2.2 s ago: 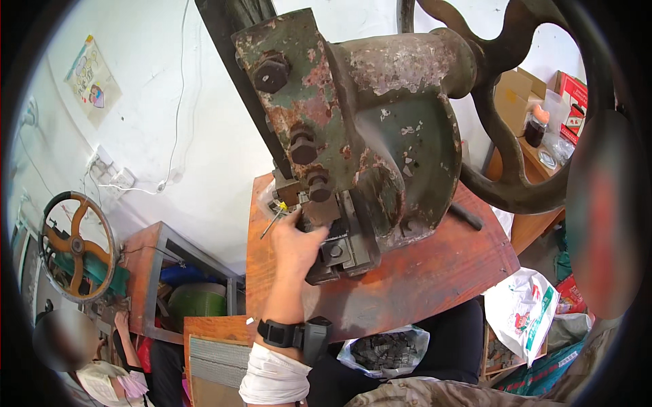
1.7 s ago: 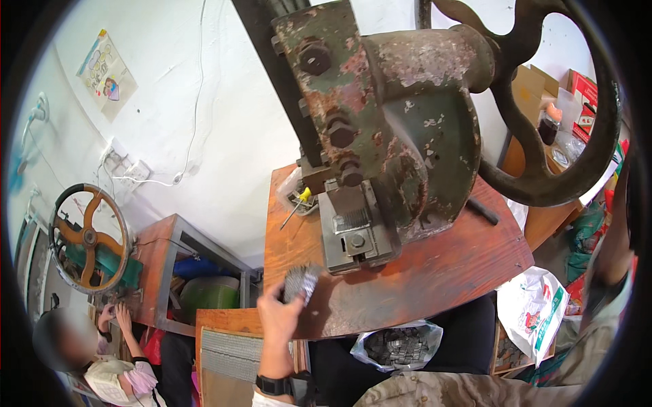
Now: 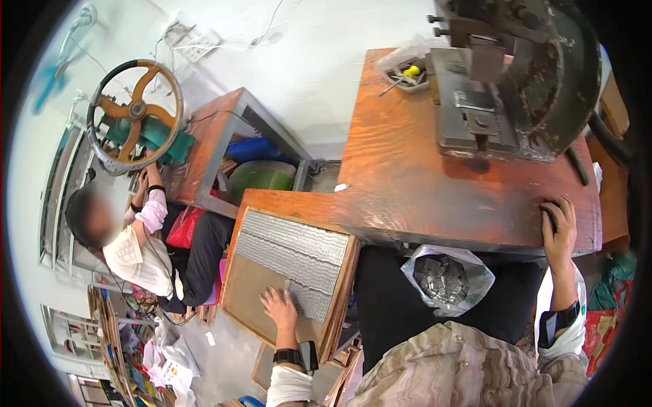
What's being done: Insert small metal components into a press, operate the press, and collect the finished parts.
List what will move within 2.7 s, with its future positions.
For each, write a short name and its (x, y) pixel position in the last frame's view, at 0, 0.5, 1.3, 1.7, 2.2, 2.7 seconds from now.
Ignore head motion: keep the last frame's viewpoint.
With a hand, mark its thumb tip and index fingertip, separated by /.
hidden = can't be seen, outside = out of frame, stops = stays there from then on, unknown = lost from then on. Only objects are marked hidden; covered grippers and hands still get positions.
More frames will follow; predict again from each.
bunch of small metal strips: (291, 292) (292, 291) (276, 284) (431, 116) (466, 104) (467, 106)
left hand: (285, 292)/(273, 289) (295, 297)/(286, 285) (281, 288)/(273, 284) (436, 124)/(414, 112) (461, 89)/(456, 86) (444, 102)/(444, 82)
right hand: (548, 214)/(549, 207) (551, 213)/(550, 205) (544, 217)/(546, 208) (539, 219)/(542, 210) (537, 222)/(541, 211) (481, 127)/(496, 95)

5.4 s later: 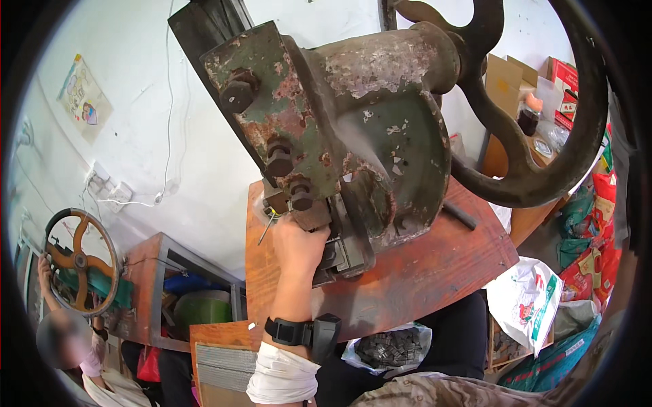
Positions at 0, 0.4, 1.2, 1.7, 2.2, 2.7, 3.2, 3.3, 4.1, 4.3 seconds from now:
bunch of small metal strips: (326, 233) (270, 300) (319, 301) (328, 311) (326, 303) (278, 336) (359, 366) (375, 358) hidden hidden
left hand: (325, 222)/(305, 214) (283, 307)/(267, 297) (328, 312)/(295, 292) (331, 318)/(311, 302) (325, 300)/(308, 296) (263, 324)/(280, 319) (350, 349)/(368, 352) (361, 353)/(371, 357) (276, 406)/(263, 401) (278, 406)/(265, 400)

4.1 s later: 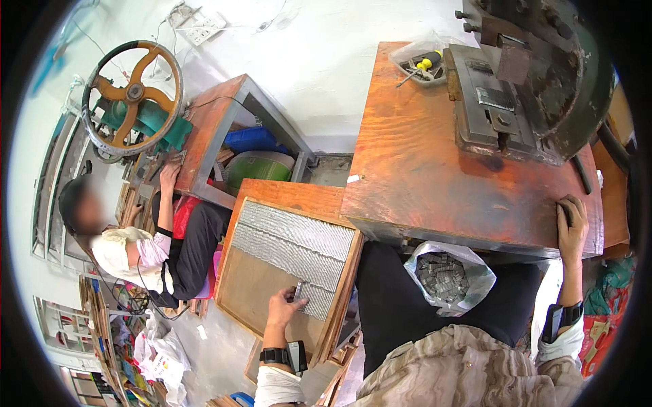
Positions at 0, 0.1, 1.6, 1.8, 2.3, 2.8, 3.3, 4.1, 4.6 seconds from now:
bunch of small metal strips: (303, 293) (302, 294) (382, 219) (517, 104) (537, 93) (528, 93) (515, 88) (518, 88) (501, 91)
left hand: (305, 300)/(293, 289) (308, 302)/(294, 290) (330, 228)/(322, 211) (445, 120)/(427, 113) (470, 91)/(470, 78) (459, 96)/(458, 79) (463, 99)/(461, 78) (463, 103)/(470, 84) (451, 107)/(458, 91)

